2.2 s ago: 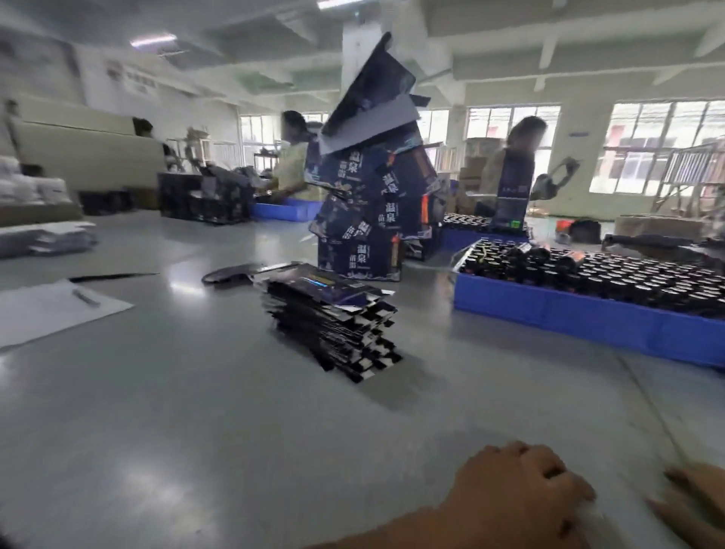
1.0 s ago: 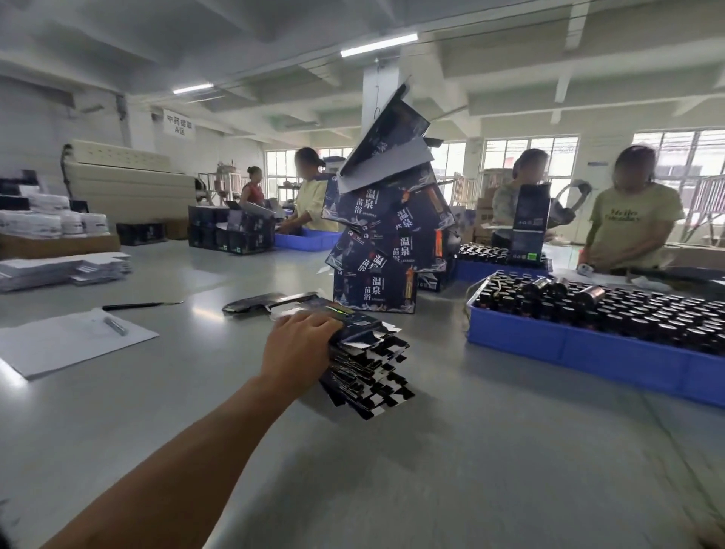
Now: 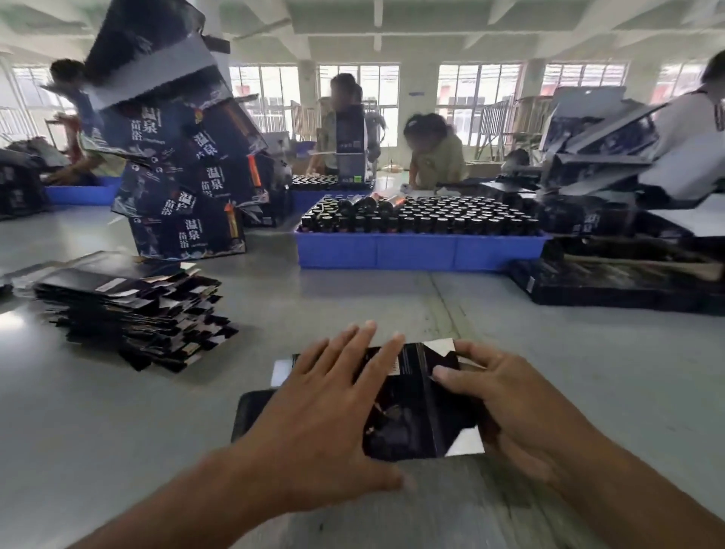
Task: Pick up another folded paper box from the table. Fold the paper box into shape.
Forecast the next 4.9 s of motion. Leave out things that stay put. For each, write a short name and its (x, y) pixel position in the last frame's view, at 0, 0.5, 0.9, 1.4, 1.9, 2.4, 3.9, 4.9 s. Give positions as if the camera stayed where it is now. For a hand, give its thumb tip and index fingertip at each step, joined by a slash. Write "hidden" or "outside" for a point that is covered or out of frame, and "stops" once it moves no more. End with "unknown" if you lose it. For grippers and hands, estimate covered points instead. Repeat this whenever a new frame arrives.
dark blue paper box: (368, 405) (337, 385) (341, 390) (395, 421) (359, 399) (364, 398) (373, 373) (367, 371)
left hand: (424, 485)/(398, 325) (383, 445)/(356, 322) (390, 448)/(370, 334) (422, 470)/(410, 400) (418, 471)/(374, 343) (416, 457)/(380, 339) (373, 414)/(391, 367) (372, 417)/(394, 358)
right hand: (432, 378)/(422, 358) (456, 343)/(432, 359) (412, 400)/(397, 403) (457, 404)/(443, 361) (423, 399)/(441, 368) (422, 389)/(407, 367) (425, 382)/(424, 337) (405, 408)/(401, 354)

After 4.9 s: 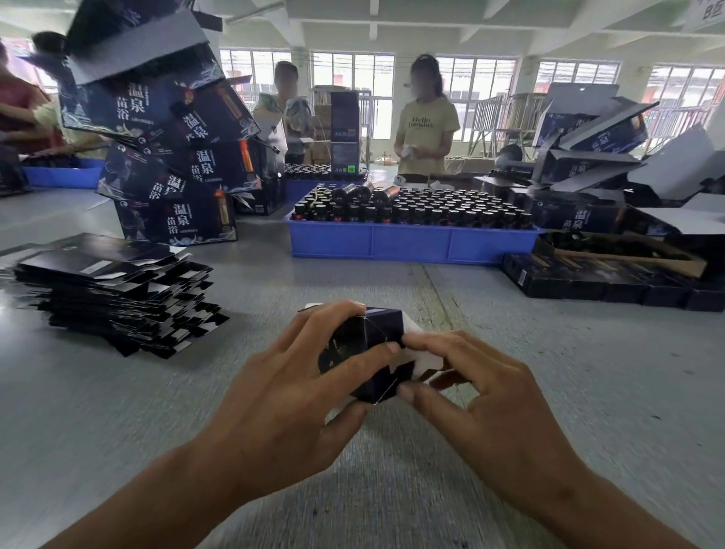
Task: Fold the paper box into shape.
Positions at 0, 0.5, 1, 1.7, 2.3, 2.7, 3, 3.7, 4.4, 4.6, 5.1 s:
dark blue paper box: (360, 353) (361, 350) (372, 356) (378, 358) (381, 361) (378, 359) (369, 348) (375, 366) (382, 378) stops
left hand: (364, 399)/(387, 340) (367, 393)/(391, 343) (384, 410)/(385, 308) (398, 410)/(390, 312) (405, 413)/(394, 316) (398, 409)/(387, 311) (392, 408)/(408, 320) (368, 357)/(363, 310) (360, 357)/(344, 299) (356, 356)/(353, 303) (357, 353)/(362, 309)
right hand: (398, 390)/(396, 336) (400, 390)/(413, 316) (425, 371)/(414, 339) (424, 365)/(408, 344) (415, 355)/(414, 351) (422, 360)/(408, 348) (387, 394)/(411, 304) (383, 396)/(398, 344) (416, 391)/(421, 323) (405, 381)/(420, 318) (419, 368)/(434, 281)

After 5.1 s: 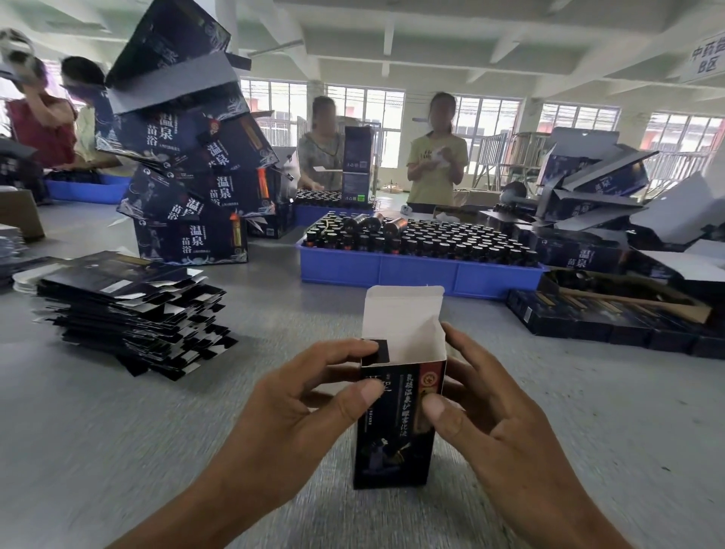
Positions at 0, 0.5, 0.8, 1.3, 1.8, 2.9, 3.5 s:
left hand: (372, 390)/(378, 347) (367, 381)/(381, 355) (366, 382)/(381, 351) (366, 376)/(383, 348) (371, 371)/(383, 351) (367, 374)/(381, 356) (370, 377)/(378, 361)
right hand: (433, 408)/(449, 323) (453, 390)/(432, 343) (453, 396)/(436, 351) (457, 385)/(445, 339) (462, 390)/(447, 342) (451, 383)/(440, 345) (455, 383)/(436, 360)

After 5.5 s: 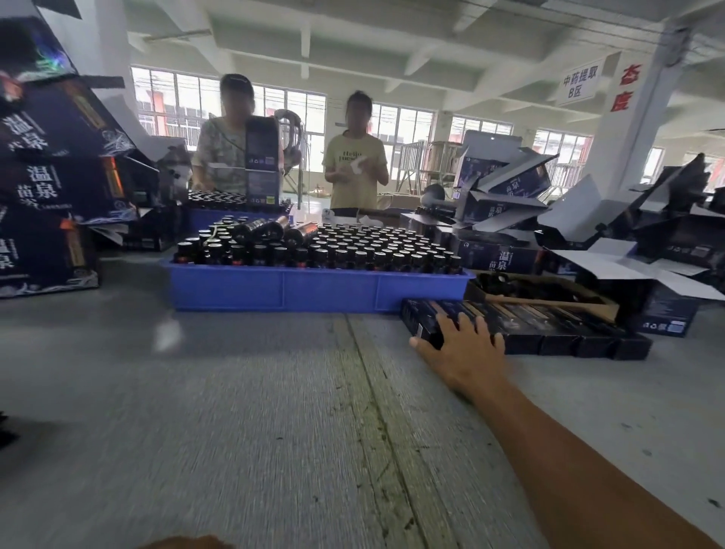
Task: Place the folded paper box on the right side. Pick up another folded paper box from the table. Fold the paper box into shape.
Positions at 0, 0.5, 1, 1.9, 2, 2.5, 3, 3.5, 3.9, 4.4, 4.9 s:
dark blue paper box: hidden hidden hidden hidden hidden hidden (215, 547) outside outside outside outside
right hand: (414, 336)/(441, 312) (374, 446)/(390, 442) unknown

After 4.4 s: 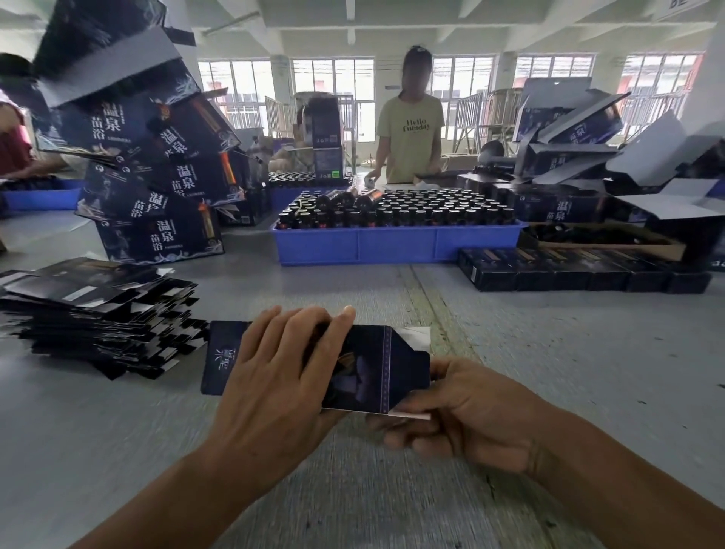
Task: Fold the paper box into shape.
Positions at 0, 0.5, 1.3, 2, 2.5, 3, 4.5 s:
dark blue paper box: (321, 366) (355, 391) (338, 368) (338, 356) stops
left hand: (360, 388)/(336, 310) (389, 460)/(369, 345) (378, 416)/(365, 320) (364, 396)/(375, 328) (352, 395)/(360, 341) (347, 400)/(359, 344) (343, 399)/(361, 340)
right hand: (387, 405)/(368, 395) (420, 366)/(394, 342) (393, 367)/(418, 343) (396, 352)/(386, 295) (394, 352)/(399, 296) (396, 357)/(377, 323) (393, 353)/(388, 316)

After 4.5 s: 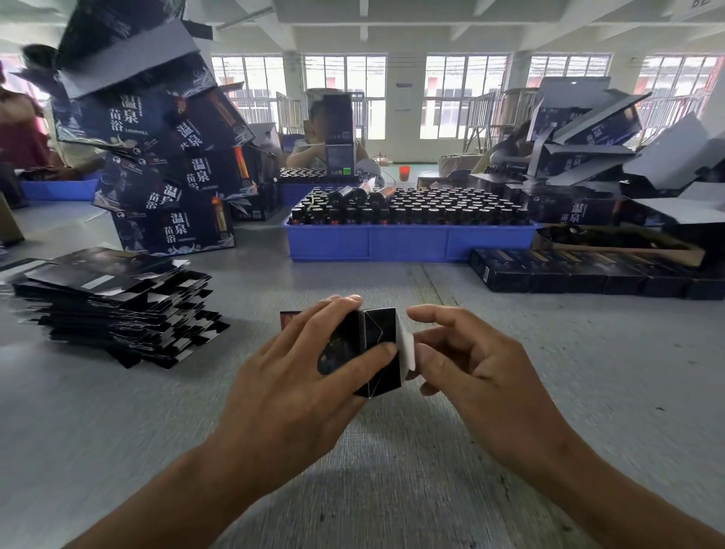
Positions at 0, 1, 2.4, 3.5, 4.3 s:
dark blue paper box: (353, 351) (369, 360) (367, 369) (370, 375) (374, 380)
left hand: (358, 394)/(378, 336) (387, 394)/(378, 312) (354, 360)/(323, 290) (352, 356)/(349, 308) (339, 342)/(354, 315)
right hand: (410, 350)/(406, 312) (406, 360)/(399, 345) (388, 377)/(402, 321) (411, 351)/(417, 286) (430, 330)/(399, 302)

